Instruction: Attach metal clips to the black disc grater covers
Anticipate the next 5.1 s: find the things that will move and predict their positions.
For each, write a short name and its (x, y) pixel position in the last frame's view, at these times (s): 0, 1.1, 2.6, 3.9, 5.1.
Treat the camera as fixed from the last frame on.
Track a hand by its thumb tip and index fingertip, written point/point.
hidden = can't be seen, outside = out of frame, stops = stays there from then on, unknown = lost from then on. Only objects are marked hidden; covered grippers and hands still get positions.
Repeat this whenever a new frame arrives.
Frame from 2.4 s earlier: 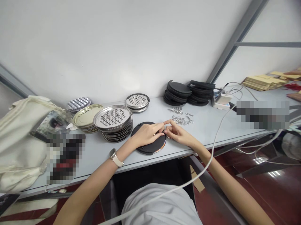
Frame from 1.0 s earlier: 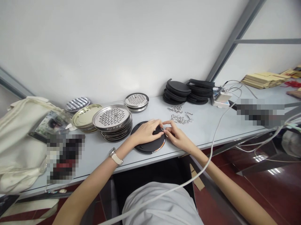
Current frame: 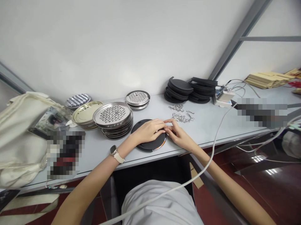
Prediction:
right hand: (166, 129)/(164, 124) (166, 130)/(165, 123) (168, 129)/(166, 123) (166, 129)/(165, 123) (167, 132)/(171, 137)

